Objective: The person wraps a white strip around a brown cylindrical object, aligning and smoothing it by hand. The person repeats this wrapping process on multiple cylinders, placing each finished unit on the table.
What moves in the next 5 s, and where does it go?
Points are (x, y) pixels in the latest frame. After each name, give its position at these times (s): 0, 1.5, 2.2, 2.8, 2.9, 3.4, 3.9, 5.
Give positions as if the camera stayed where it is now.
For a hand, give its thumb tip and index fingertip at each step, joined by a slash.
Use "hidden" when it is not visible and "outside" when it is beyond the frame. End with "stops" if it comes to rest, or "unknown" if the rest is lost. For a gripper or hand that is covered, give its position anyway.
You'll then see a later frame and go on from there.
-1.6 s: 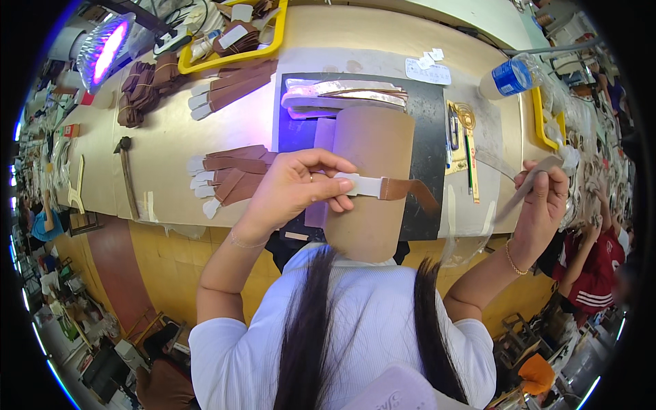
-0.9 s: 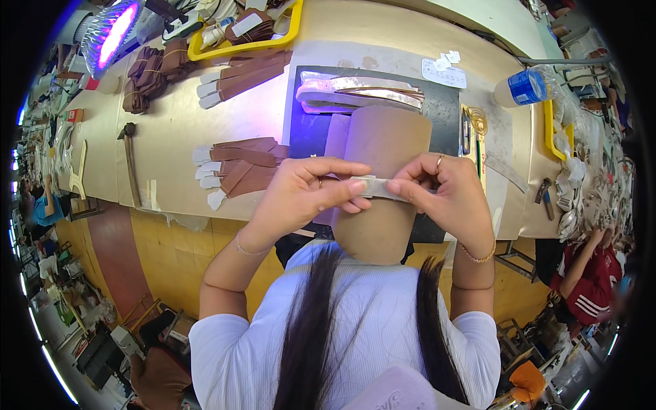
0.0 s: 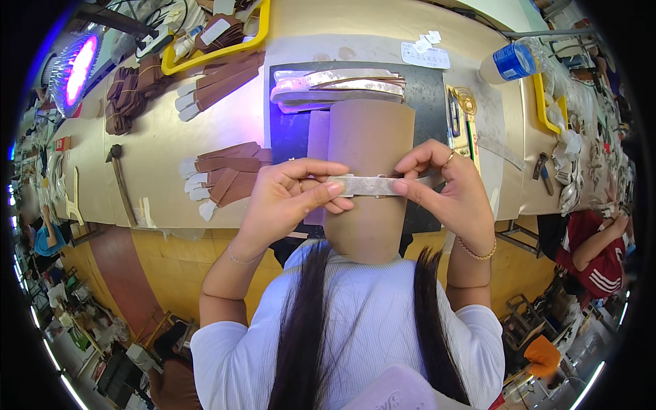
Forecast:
brown leather strap with white tab: (385, 177) (385, 177) (363, 182) (361, 177) (362, 176) (359, 176) (392, 168) (382, 190)
white reinforcement strip: (379, 187) (373, 188) (347, 192) (340, 184) (340, 183) (339, 183) (383, 174) (376, 191)
left hand: (338, 185)/(343, 169) (332, 183)/(321, 160) (305, 184)/(292, 161) (302, 179)/(291, 155) (302, 179)/(291, 155) (304, 178)/(292, 155) (306, 177)/(289, 156) (327, 183)/(335, 174)
right hand: (397, 186)/(403, 170) (393, 184)/(407, 163) (403, 187)/(414, 162) (406, 179)/(406, 161) (402, 180)/(406, 161) (391, 203)/(396, 183) (341, 277)/(351, 185) (472, 174)/(445, 144)

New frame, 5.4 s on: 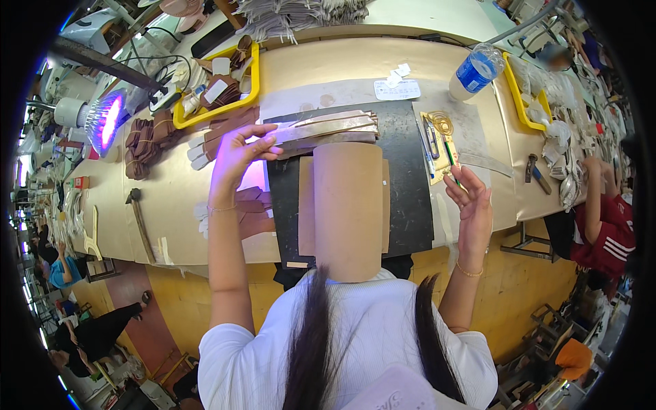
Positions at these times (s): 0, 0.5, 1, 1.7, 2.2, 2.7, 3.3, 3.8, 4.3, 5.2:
brown leather strap with white tab: hidden hidden (243, 202) (243, 200) (238, 204) (394, 203) (383, 197) (384, 197) (368, 197) (365, 197)
white reinforcement strip: (486, 163) (486, 163) (453, 168) (468, 173) (493, 171) (478, 179) (251, 277) (184, 298) (254, 243) (286, 221)
left hand: (272, 137)/(274, 128) (214, 176)/(209, 168) (213, 242)/(206, 241) (207, 210)/(196, 207) (202, 206)/(200, 202) (319, 208)/(324, 196) (325, 204)/(334, 194) (324, 205)/(333, 193) (297, 191)/(324, 197) (315, 213)/(322, 196)
right hand: (490, 187)/(464, 166) (484, 164)/(482, 153) (483, 164)/(483, 154) (508, 161)/(510, 154) (515, 149)/(515, 141) (513, 148)/(511, 136) (441, 180)/(442, 177) (411, 188)/(411, 187) (369, 205)/(376, 206) (357, 204)/(366, 207)

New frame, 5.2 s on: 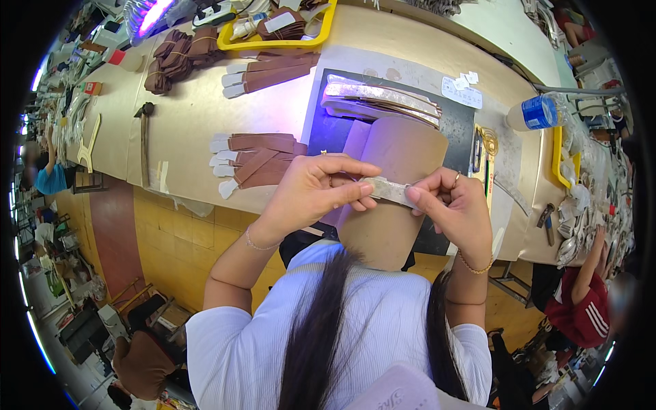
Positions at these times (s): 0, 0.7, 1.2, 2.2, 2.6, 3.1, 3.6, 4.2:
brown leather strap with white tab: (408, 184) (405, 187) (406, 190) (388, 200) (390, 187) (390, 185) stops
white reinforcement strip: (398, 193) (400, 195) (398, 196) (396, 193) (389, 195) (387, 193) (385, 189) (382, 189)
left hand: (368, 185)/(377, 169) (360, 182)/(362, 160) (363, 184)/(354, 160) (344, 179)/(336, 155) (339, 182)/(333, 154) (341, 176)/(336, 155) stops
right hand: (412, 190)/(415, 196) (422, 199)/(424, 198) (420, 199)/(429, 199) (435, 201)/(433, 198) (424, 201)/(424, 201) (422, 199)/(421, 196) (422, 192)/(418, 193) (422, 193)/(414, 192)

